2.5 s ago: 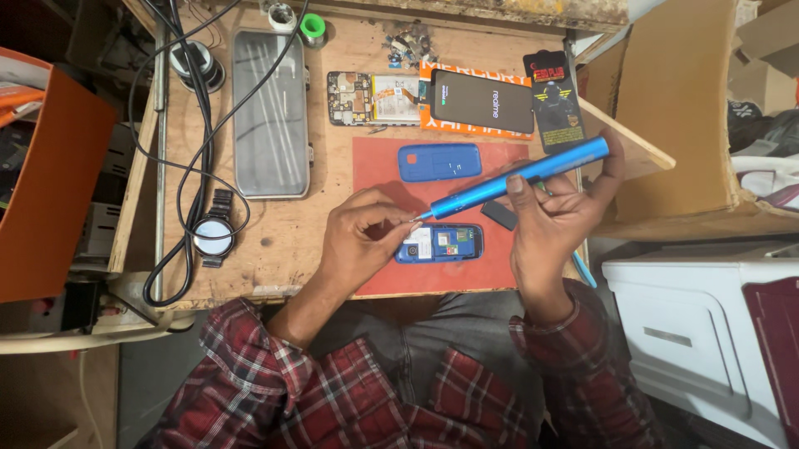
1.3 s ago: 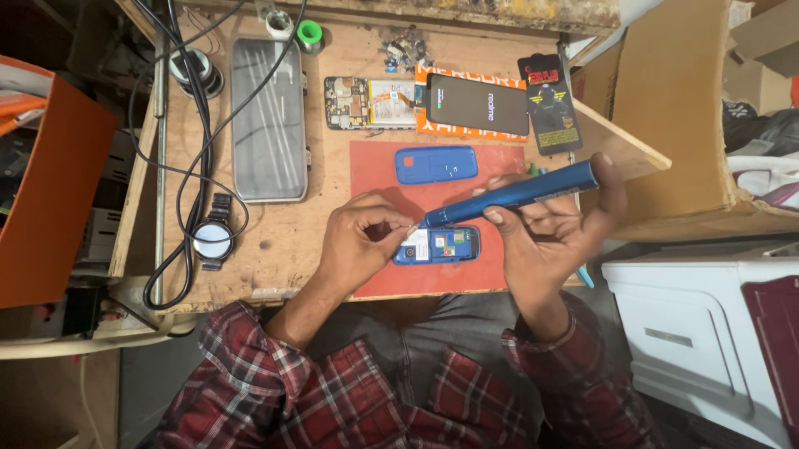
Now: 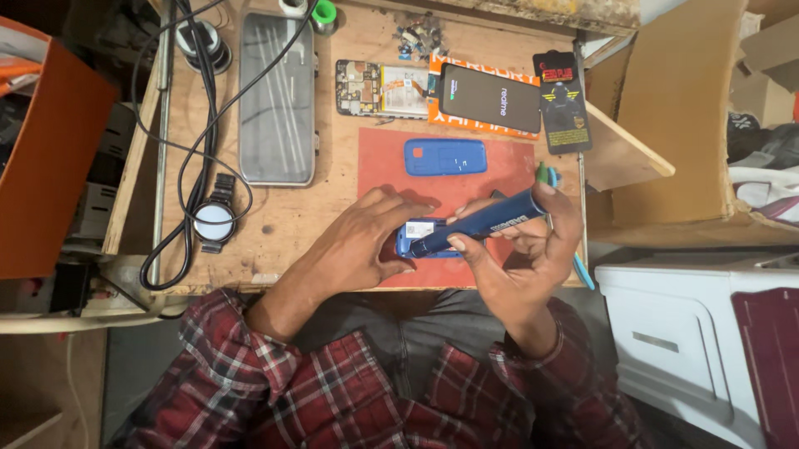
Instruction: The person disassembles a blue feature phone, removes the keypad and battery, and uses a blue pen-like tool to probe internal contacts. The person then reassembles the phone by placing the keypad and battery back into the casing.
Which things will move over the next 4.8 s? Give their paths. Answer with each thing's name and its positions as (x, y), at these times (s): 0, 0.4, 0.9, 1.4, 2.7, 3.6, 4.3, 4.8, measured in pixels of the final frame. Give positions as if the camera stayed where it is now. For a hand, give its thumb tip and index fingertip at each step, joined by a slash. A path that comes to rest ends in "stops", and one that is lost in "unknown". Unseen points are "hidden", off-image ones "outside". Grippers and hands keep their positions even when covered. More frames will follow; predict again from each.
blue pen-like screwdriver: (481, 224) (449, 250) (441, 256) (434, 267) (537, 133) (507, 175) stops
left hand: (409, 277)/(436, 208) (410, 274)/(433, 209) (411, 267)/(425, 226) (411, 263)/(425, 225) (407, 225)/(407, 203) (403, 213)/(405, 200) (406, 218)/(397, 215) (407, 221)/(398, 215)
right hand: (456, 236)/(537, 184) (429, 261)/(489, 233) (423, 266)/(478, 248) (416, 271)/(456, 265) (528, 133)/(624, 97) (495, 175)/(603, 130) (498, 185)/(606, 138) (496, 182)/(605, 129)

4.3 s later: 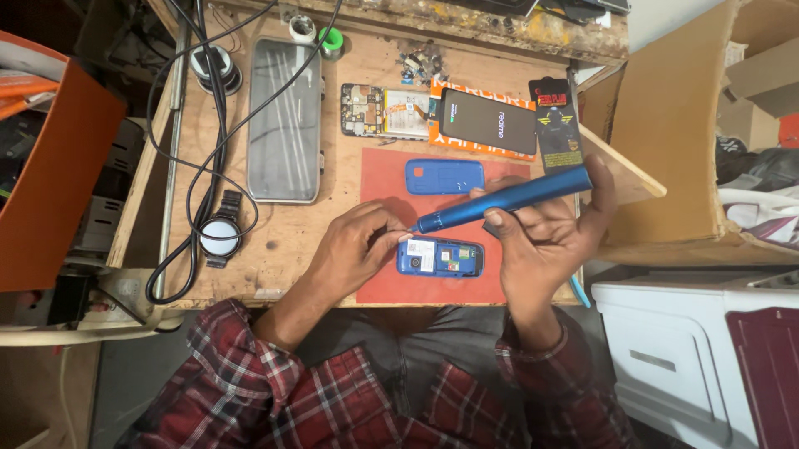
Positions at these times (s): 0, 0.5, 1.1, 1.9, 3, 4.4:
blue pen-like screwdriver: (503, 201) (502, 201) (485, 212) (479, 207) (427, 203) (558, 173)
left hand: (404, 237)/(396, 234) (406, 240)/(397, 234) (410, 252)/(402, 243) (413, 290)/(407, 223) (407, 279)/(405, 202) (412, 287)/(420, 236)
right hand: (492, 207)/(591, 166) (491, 205)/(590, 158) (482, 219)/(552, 172) (470, 216)/(539, 172) (408, 220)/(441, 165) (552, 176)/(636, 152)

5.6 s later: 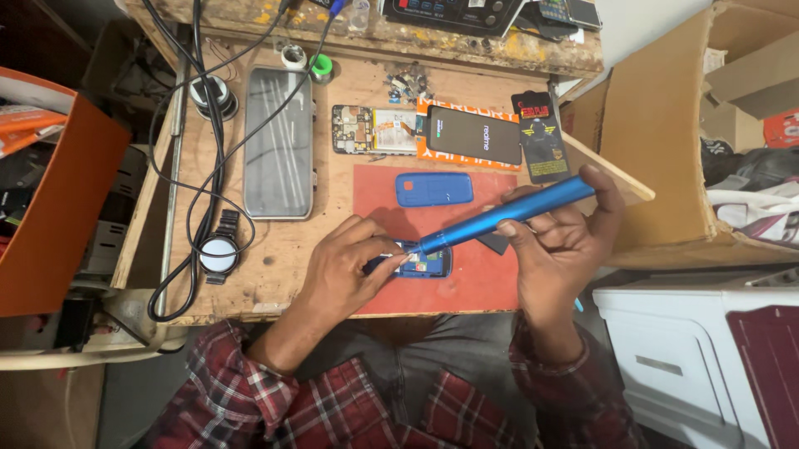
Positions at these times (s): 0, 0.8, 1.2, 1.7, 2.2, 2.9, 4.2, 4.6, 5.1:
blue pen-like screwdriver: (503, 216) (485, 232) (502, 218) (490, 221) (456, 229) (449, 232) (529, 182) (530, 184) (525, 222)
opened blue feature phone: (412, 262) (414, 264) (412, 262) (411, 264) (409, 262) (405, 262) (417, 254) (416, 260) (406, 246)
left hand: (402, 262)/(396, 251) (399, 268)/(391, 262) (405, 299)/(403, 228) (399, 294)/(397, 241) (400, 291)/(399, 237) (398, 286)/(400, 237) (392, 268)/(414, 222) (429, 294)/(436, 228) (417, 275)/(416, 238)
right hand: (504, 216)/(585, 174) (475, 244)/(547, 200) (492, 229)/(573, 185) (479, 231)/(544, 184) (445, 240)/(487, 206) (448, 237)/(465, 205) (514, 185)/(589, 158) (521, 189)/(597, 163) (521, 227)/(608, 187)

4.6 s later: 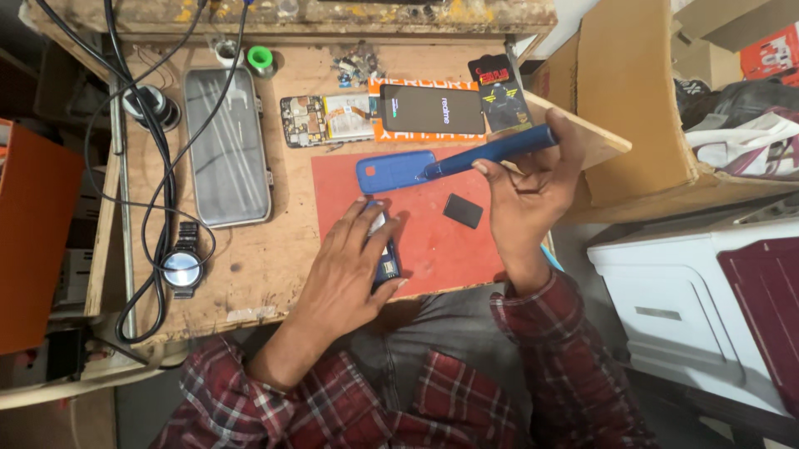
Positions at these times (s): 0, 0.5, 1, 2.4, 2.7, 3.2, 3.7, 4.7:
blue pen-like screwdriver: (487, 153) (482, 195) (470, 208) (455, 220) (445, 227) (442, 234) (443, 242) (425, 254)
opened blue feature phone: (383, 249) (372, 237) stops
left hand: (402, 282)/(398, 215) (387, 264)/(380, 227) (387, 261)/(383, 253) (381, 267)/(375, 259) (381, 265)/(373, 258) (380, 271)/(377, 261) (365, 264)/(363, 258) (365, 263)/(363, 258)
right hand: (480, 160)/(550, 121) (480, 201)/(561, 145) (467, 215)/(539, 153) (446, 229)/(506, 162) (440, 235)/(493, 173) (437, 245)/(485, 190) (437, 254)/(480, 192) (421, 267)/(447, 217)

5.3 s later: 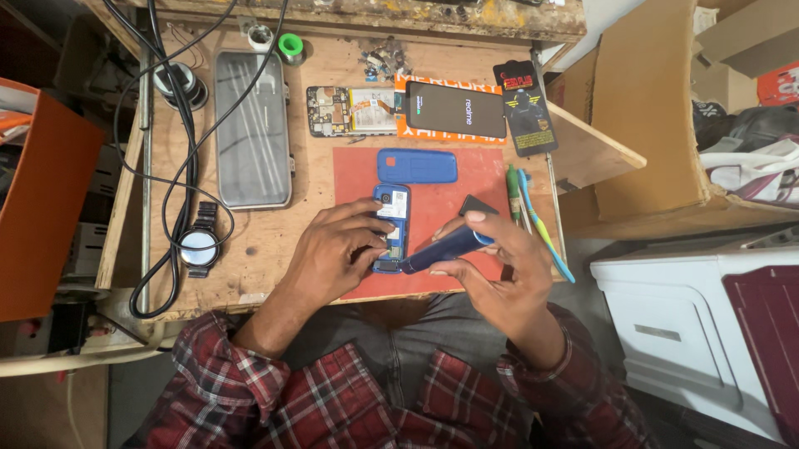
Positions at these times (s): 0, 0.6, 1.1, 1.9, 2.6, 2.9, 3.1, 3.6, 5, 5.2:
blue pen-like screwdriver: (443, 248) (432, 264) (433, 269) (542, 194) (484, 226) (480, 234) stops
left hand: (381, 254)/(377, 248) (379, 253)/(377, 249) (379, 253)/(379, 248) (384, 260)/(380, 253) (401, 265)/(389, 256) (402, 269)/(394, 258) (402, 271)/(394, 259) (403, 271)/(393, 260) (404, 282)/(398, 257) (400, 275)/(400, 262)
right hand: (437, 260)/(469, 213) (418, 278)/(455, 241) (419, 284)/(459, 248) (537, 195)/(645, 153) (478, 233)/(559, 179) (475, 246)/(551, 189) stops

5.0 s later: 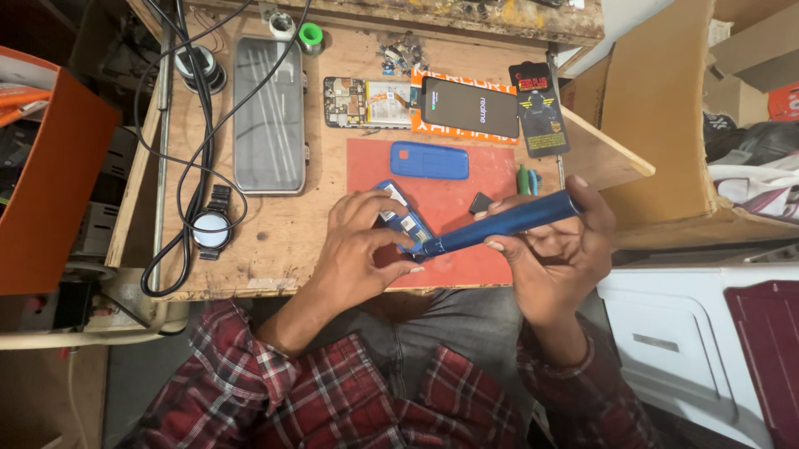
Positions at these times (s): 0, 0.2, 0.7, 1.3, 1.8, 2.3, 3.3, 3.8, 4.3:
blue pen-like screwdriver: (496, 226) (497, 225) (481, 240) (479, 235) (472, 245) (470, 247) (482, 241) (470, 243) (454, 259)
left hand: (415, 274)/(409, 249) (411, 267)/(411, 255) (406, 270)/(406, 261) (407, 280)/(413, 222) (406, 280)/(413, 224) (408, 278)/(412, 223) (419, 280)/(421, 243) (411, 281)/(413, 238) (409, 280)/(414, 237)
right hand: (492, 234)/(572, 184) (490, 235)/(570, 183) (470, 253)/(538, 202) (469, 249)/(519, 195) (460, 259)/(506, 217) (460, 260)/(502, 216) (472, 257)/(526, 209) (459, 257)/(503, 211) (442, 273)/(482, 239)

